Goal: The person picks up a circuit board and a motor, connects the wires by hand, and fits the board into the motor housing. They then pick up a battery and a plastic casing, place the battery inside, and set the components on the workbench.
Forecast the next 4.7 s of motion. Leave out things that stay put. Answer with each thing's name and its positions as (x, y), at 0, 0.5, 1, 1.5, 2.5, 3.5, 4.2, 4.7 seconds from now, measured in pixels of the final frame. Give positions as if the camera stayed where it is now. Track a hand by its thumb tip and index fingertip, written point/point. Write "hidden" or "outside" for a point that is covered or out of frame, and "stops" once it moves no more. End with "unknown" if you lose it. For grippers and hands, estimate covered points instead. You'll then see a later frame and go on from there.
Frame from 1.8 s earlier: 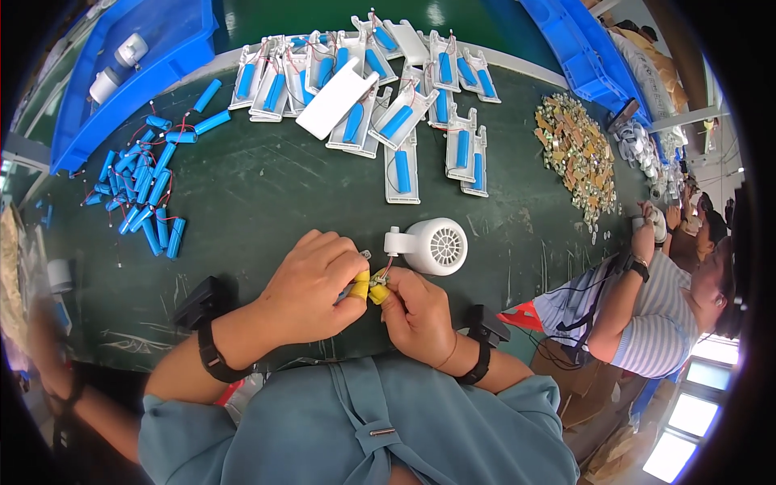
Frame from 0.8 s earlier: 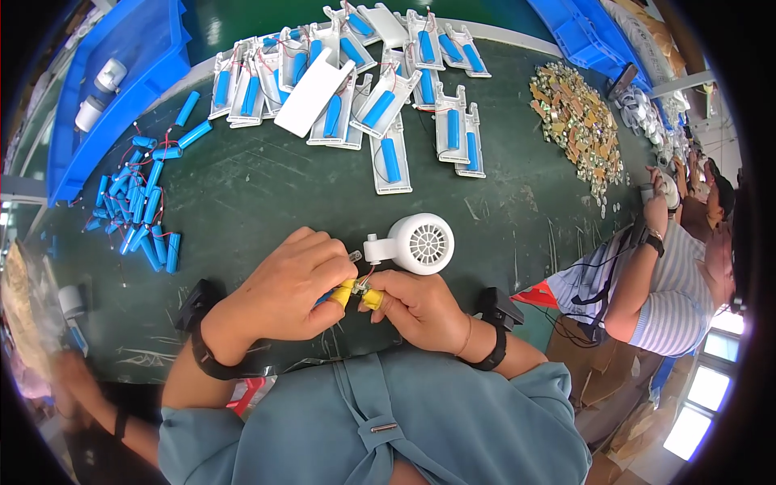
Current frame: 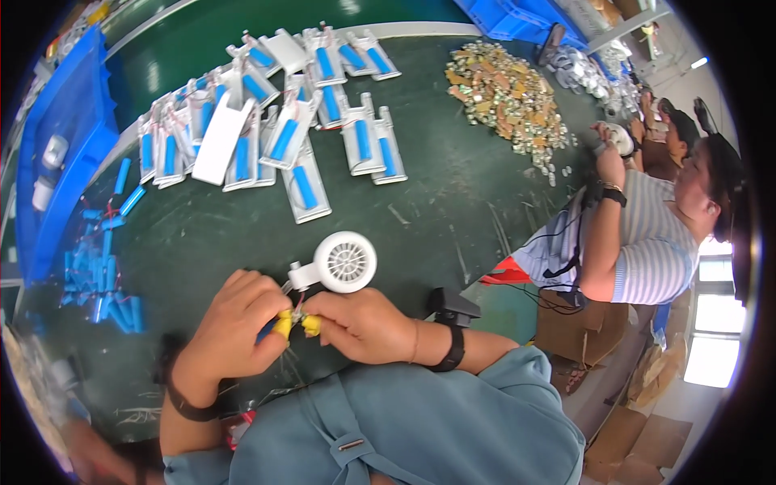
white fan motor housing with wired circuit board: (344, 262) (346, 263) (366, 252) (367, 247) (145, 341) (63, 349) stops
white fan motor housing with wired circuit board: hidden hidden hidden hidden (406, 104) (406, 109) (377, 255) (368, 252)
white plastic casing with blue battery: (270, 324) (272, 327) (291, 320) (296, 313) (111, 378) (79, 369) stops
white plastic casing with blue battery: (304, 186) (304, 186) (304, 186) (304, 186) (304, 186) (303, 190) (251, 299) (263, 307)
left hand: (277, 329)/(283, 311) (282, 329)/(284, 313) (295, 324)/(298, 306) (296, 320)/(298, 304) (96, 384)/(83, 352) (305, 285)/(305, 233) (254, 304)/(251, 282) (264, 306)/(268, 287)
right hand: (322, 323)/(306, 316) (323, 327)/(307, 312) (339, 316)/(324, 310) (340, 311)/(324, 305) (324, 324)/(317, 319) (414, 158)/(413, 167) (347, 299)/(332, 300) (326, 312)/(313, 305)

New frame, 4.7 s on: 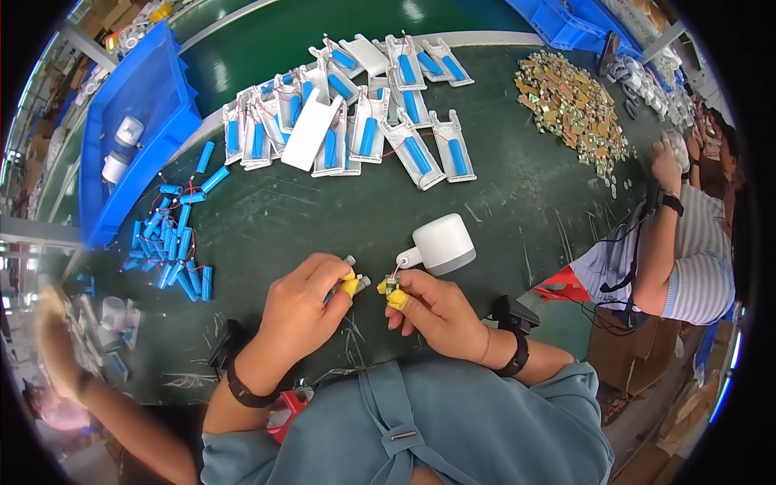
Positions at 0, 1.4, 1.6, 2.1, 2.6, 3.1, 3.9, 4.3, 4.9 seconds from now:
white fan motor housing with wired circuit board: (443, 244) (430, 244) (430, 245) (430, 243) (417, 255) (408, 258) (400, 257) (399, 270) (125, 281)
white plastic casing with blue battery: (336, 289) (356, 309) (358, 310) (361, 310) (341, 315) (331, 322) (319, 313) (331, 323) (151, 315)
left hand: (336, 288)/(343, 270) (356, 313)/(365, 299) (359, 314)/(366, 301) (362, 313)/(370, 299) (341, 318)/(352, 304) (341, 325)/(353, 308) (334, 320)/(350, 304) (321, 333)/(333, 313) (87, 328)/(82, 319)
right hand: (396, 298)/(384, 292) (397, 308)/(389, 302) (397, 308)/(389, 300) (396, 305)/(388, 297) (391, 323)/(374, 312) (389, 323)/(370, 313) (391, 335)/(382, 328) (403, 340)/(392, 333) (404, 331)/(391, 324)

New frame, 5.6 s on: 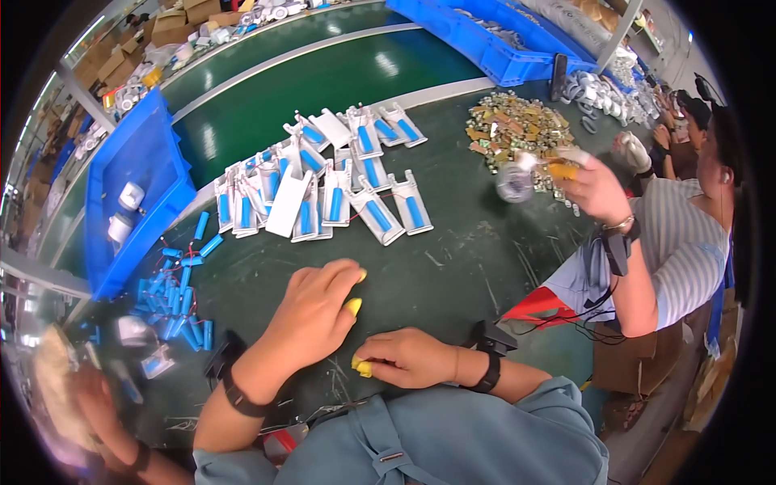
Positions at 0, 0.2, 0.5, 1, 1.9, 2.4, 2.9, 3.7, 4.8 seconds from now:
white fan motor housing with wired circuit board: (514, 183) (514, 183) (514, 183) (443, 174) (387, 287) (380, 285) (378, 287) (373, 292) (368, 295)
white plastic casing with blue battery: (377, 216) (377, 211) (374, 218) (377, 223) (302, 342) (333, 354) (329, 347) (322, 356) (315, 356)
left hand: (344, 309)/(356, 272) (375, 280)/(385, 239) (337, 321)/(349, 292) (353, 265)/(352, 233) (270, 336)/(275, 327) (332, 350)/(338, 337) (333, 351)/(339, 339) (335, 358)/(336, 344) (327, 363)/(333, 348)
right hand: (371, 371)/(359, 363) (371, 368)/(357, 361) (424, 326)/(412, 316) (421, 213)/(419, 192) (375, 345)/(365, 345) (363, 343)/(353, 341) (362, 347)/(355, 347) (363, 352)/(357, 349) (365, 359)/(352, 355)

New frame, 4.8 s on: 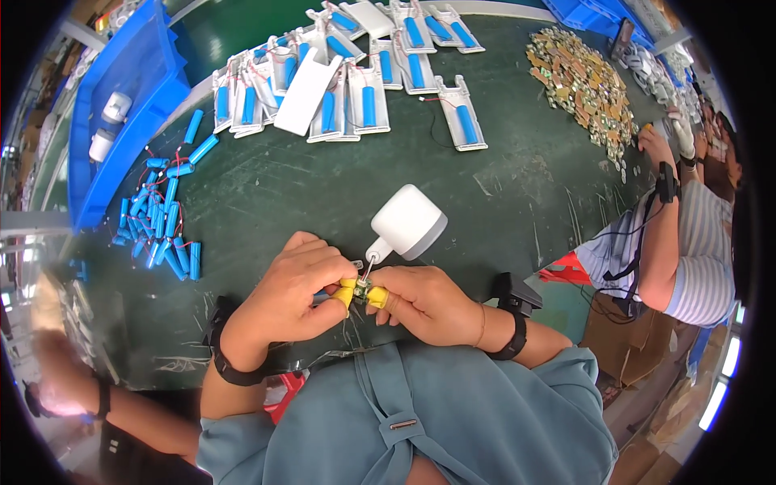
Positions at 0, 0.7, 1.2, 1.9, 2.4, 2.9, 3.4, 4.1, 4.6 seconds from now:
white fan motor housing with wired circuit board: (409, 222) (432, 222) (411, 218) (100, 298) (67, 321) hidden hidden hidden hidden
white plastic casing with blue battery: (326, 293) (321, 297) (319, 295) (99, 347) (107, 315) stops
white plastic casing with blue battery: (463, 119) (463, 119) (463, 119) (463, 119) (463, 119) (465, 128) (335, 272) (338, 257) (348, 258)
left hand: (340, 300)/(348, 283) (326, 300)/(337, 284) (335, 299)/(343, 282) (83, 329)/(82, 320) (241, 222)/(231, 191) (442, 203)/(463, 171) (294, 273)/(296, 254) (335, 259)/(341, 241) (346, 263)/(350, 238)
right hand: (386, 299)/(371, 293) (369, 301)/(364, 298) (382, 312)/(371, 304) (404, 314)/(387, 310) (398, 312)/(380, 306) (388, 319)/(373, 310) (392, 317)/(374, 306) (383, 289)/(371, 258) (384, 270)/(374, 254)

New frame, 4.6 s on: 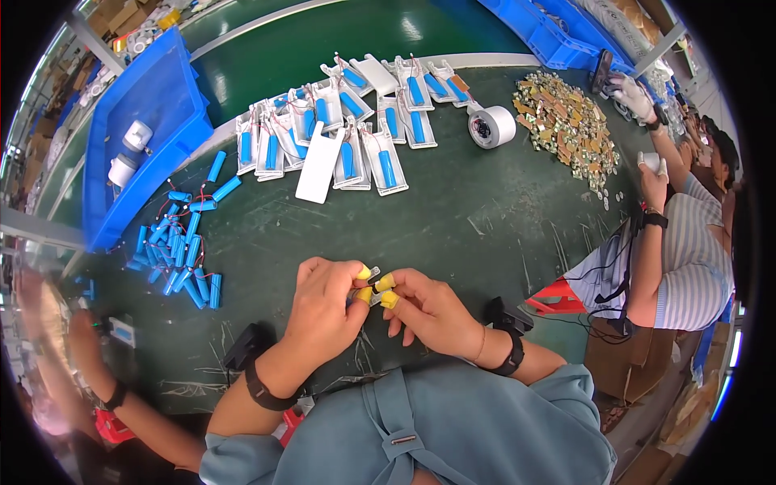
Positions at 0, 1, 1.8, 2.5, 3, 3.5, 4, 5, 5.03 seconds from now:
white fan motor housing with wired circuit board: (491, 127) (491, 127) (492, 140) (423, 240) (422, 240) (415, 245) (415, 246) (431, 248) (433, 248)
white plastic casing with blue battery: (359, 292) (362, 308) (362, 305) (355, 309) (353, 310) (354, 312) (338, 311) (329, 312) (328, 312)
left hand: (357, 297)/(362, 274) (365, 314)/(369, 295) (367, 312)/(368, 293) (361, 311)/(364, 292) (361, 312)/(364, 295) (360, 316)/(366, 299) (349, 314)/(356, 298) (339, 319)/(347, 304) (339, 319)/(347, 304)
right hand: (392, 302)/(382, 290) (421, 243)/(417, 221) (499, 173)/(493, 164) (393, 301)/(381, 302) (392, 306)/(382, 306) (392, 309)/(380, 302) (387, 314)/(375, 310) (376, 316)/(363, 316) (377, 316)/(365, 318)

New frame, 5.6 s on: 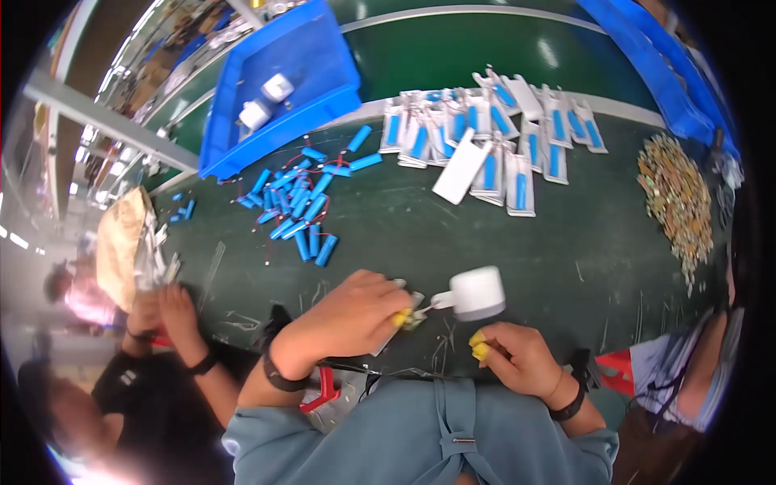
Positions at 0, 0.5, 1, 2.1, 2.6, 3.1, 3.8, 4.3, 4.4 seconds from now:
white fan motor housing with wired circuit board: (477, 293) (202, 257) stops
white plastic casing with blue battery: (461, 170) (461, 170) (455, 180) (449, 296) (448, 300) (450, 307) stops
left hand: (388, 319)/(402, 308) (299, 266)/(293, 240) (424, 215)/(425, 191) (450, 289)/(466, 276) (465, 305)/(485, 282) (453, 309)/(468, 294) (454, 320)/(465, 301) stops
right hand: (485, 350)/(476, 343) (482, 350)/(474, 335) (481, 352)/(474, 339) (482, 324)/(477, 308) (479, 311)/(477, 299) (485, 316)/(480, 300) (480, 321)/(477, 304) stops

